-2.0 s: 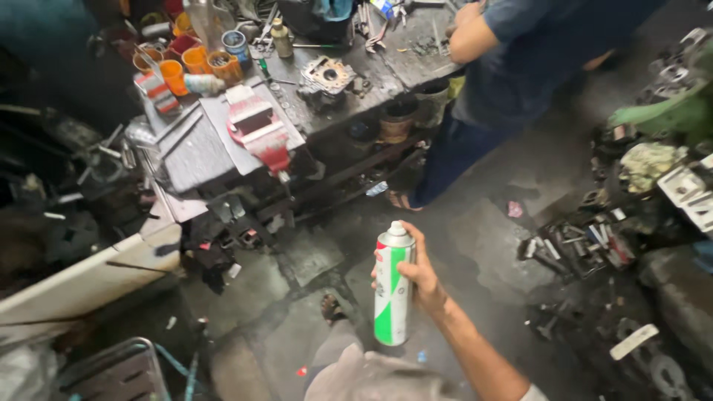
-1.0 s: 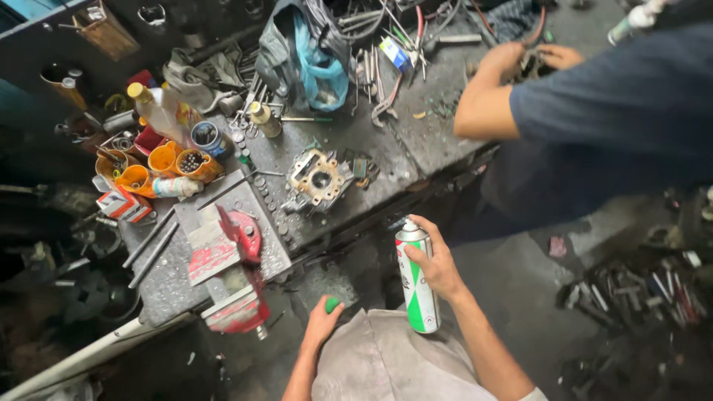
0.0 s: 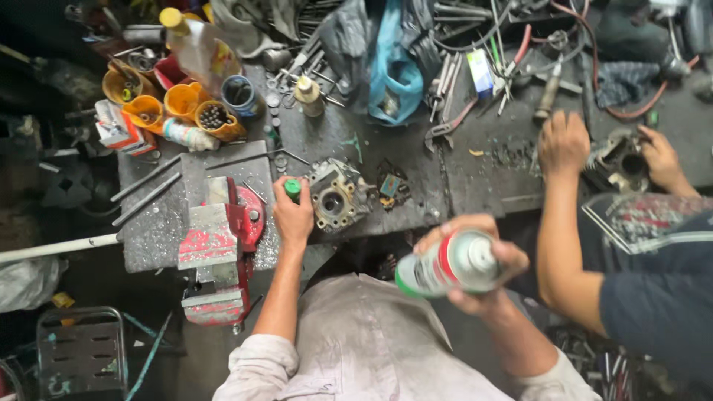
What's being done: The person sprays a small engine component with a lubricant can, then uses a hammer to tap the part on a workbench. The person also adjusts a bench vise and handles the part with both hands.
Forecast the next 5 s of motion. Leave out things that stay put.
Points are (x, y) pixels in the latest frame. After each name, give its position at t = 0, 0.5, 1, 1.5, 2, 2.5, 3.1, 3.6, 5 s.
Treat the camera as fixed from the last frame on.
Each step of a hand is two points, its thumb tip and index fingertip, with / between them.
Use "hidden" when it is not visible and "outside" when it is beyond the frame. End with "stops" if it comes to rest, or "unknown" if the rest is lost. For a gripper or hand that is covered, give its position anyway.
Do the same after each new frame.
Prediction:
white and green spray can: (446, 267) (470, 262) (533, 236) (410, 235) (406, 233) (407, 233) (407, 233) (436, 223) (408, 235)
right hand: (465, 268)/(501, 218) (477, 280)/(507, 215) (528, 261)/(534, 197) (385, 214)/(392, 181) (375, 212)/(381, 180) (374, 212)/(379, 180) (374, 211)/(380, 180) (416, 193)/(430, 162) (377, 216)/(382, 183)

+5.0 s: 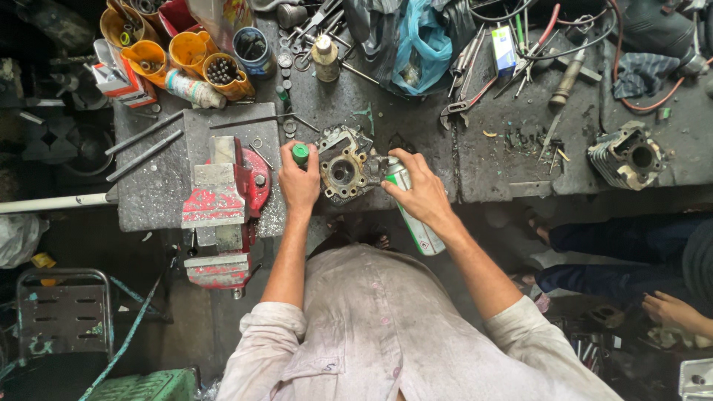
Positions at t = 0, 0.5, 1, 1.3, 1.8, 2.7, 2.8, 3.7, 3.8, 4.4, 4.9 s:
white and green spray can: (413, 207) (411, 208) (413, 209) (413, 210) (419, 207) (516, 156) (517, 155) (494, 158) (489, 159) stops
right hand: (384, 185)/(392, 152) (385, 183)/(395, 150) (384, 184)/(393, 152) (383, 184)/(392, 152) (399, 178)/(417, 146) (512, 136)/(594, 144) (513, 134)/(597, 137) (472, 155)/(505, 135) (463, 158)/(496, 134) (424, 188)/(427, 183) (351, 181)/(361, 165)

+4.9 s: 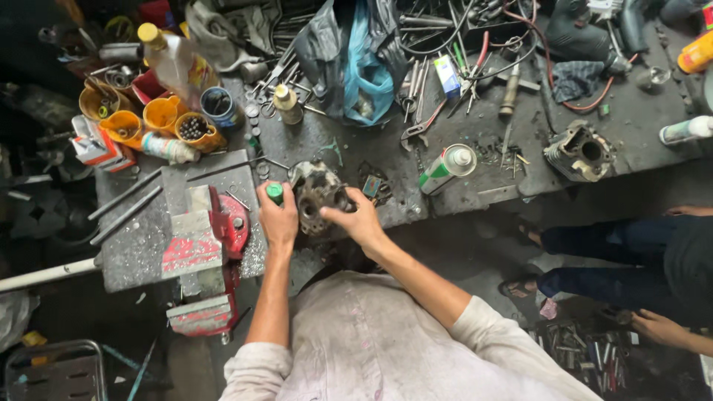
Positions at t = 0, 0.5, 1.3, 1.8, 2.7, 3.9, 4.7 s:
white and green spray can: (446, 169) (446, 169) (446, 169) (443, 171) (371, 237) stops
small green can cap: (274, 192) (286, 223) (278, 199) (284, 192) (287, 185) stops
metal engine cylinder head: (319, 197) (330, 217) (321, 230) (326, 228) stops
left hand: (286, 183)/(274, 182) (299, 217)/(289, 214) (292, 194)/(288, 188) (297, 187)/(294, 182) (300, 180)/(299, 178) stops
right hand: (324, 210)/(332, 194) (333, 243)/(348, 214) (373, 211)/(379, 200) (425, 168)/(484, 143) (343, 235)/(329, 186) (336, 232)/(317, 185) (340, 233)/(318, 189)

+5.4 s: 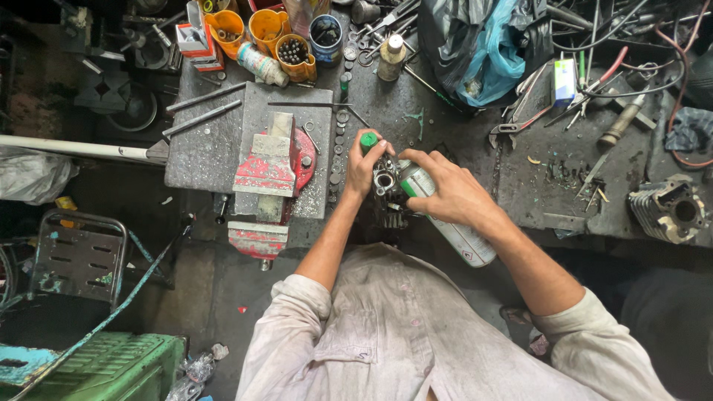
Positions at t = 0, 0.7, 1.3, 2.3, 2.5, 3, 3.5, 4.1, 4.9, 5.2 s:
white and green spray can: (446, 215) (450, 214) (559, 157) (530, 161) (509, 162) (502, 167) (436, 155) (464, 132) (489, 201) (464, 224)
small green can cap: (369, 140) (369, 141) (358, 145) (352, 142) (353, 142) (355, 142) (352, 144) (344, 140) (379, 107) (442, 172)
metal engine cylinder head: (391, 192) (393, 191) (388, 194) (383, 191) (384, 191) (386, 191) (383, 191) (386, 186) (420, 148) (423, 150)
left hand: (383, 143)/(381, 138) (383, 142)/(381, 138) (374, 144)/(370, 139) (367, 144)/(364, 139) (368, 144)/(365, 139) (370, 143)/(367, 139) (367, 144)/(364, 139) (357, 135)/(357, 134) (399, 103)/(382, 97) (448, 179)/(459, 153)
right hand: (413, 206)/(402, 155) (422, 201)/(427, 139) (542, 142)/(644, 137) (504, 160)/(539, 144) (482, 166)/(513, 142) (474, 182)/(518, 164) (438, 175)/(457, 145) (443, 158)/(473, 125) (463, 219)/(491, 187) (448, 248)/(470, 207)

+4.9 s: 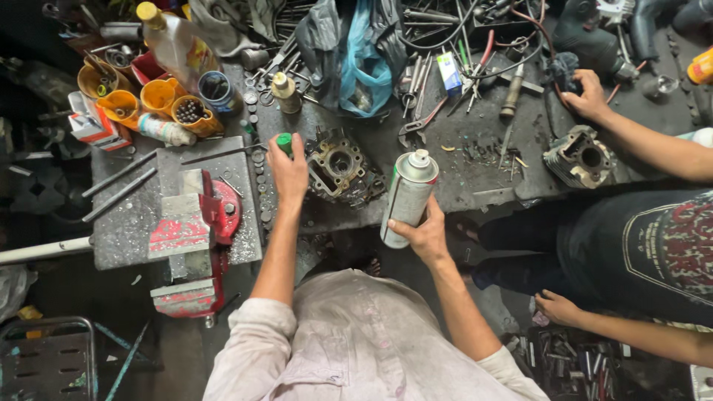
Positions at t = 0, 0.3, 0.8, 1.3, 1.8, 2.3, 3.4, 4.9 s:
white and green spray can: (408, 200) (392, 228) (360, 267) (303, 319) (233, 397) outside outside outside
small green can cap: (284, 141) (333, 191) (333, 250) (269, 287) (166, 396) outside outside outside
left hand: (299, 133)/(286, 131) (335, 197)/(348, 168) (346, 263)/(354, 228) (230, 384)/(212, 300) outside outside outside outside
right hand: (389, 224)/(407, 187) (384, 255)/(393, 210) (361, 300)/(355, 249) (307, 356)/(296, 297) outside/(222, 371) outside outside outside

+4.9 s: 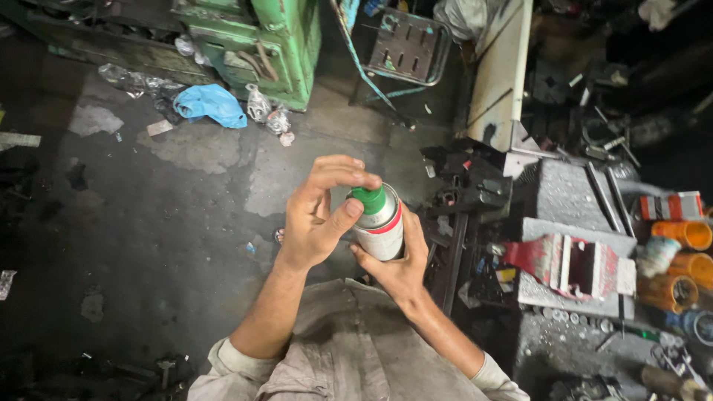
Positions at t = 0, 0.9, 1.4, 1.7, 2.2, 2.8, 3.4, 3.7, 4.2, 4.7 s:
white and green spray can: (379, 228) (208, 122) (192, 11) outside outside outside (188, 27) (188, 29) outside (171, 22)
small green can cap: (368, 197) (159, 76) outside outside outside outside outside outside outside (119, 5)
left hand: (362, 205)/(359, 182) (112, 55)/(110, 40) outside outside (190, 11)/(181, 1) (251, 82)/(233, 70) (249, 117)/(238, 105) (244, 114)/(237, 104) (219, 79)/(215, 67) (164, 32)/(135, 31)
right hand: (354, 244)/(393, 199) (199, 155)/(206, 96) (185, 32)/(185, 1) outside outside outside (194, 1)/(166, 43) (192, 3)/(169, 44) outside/(152, 3) (180, 37)/(161, 7)

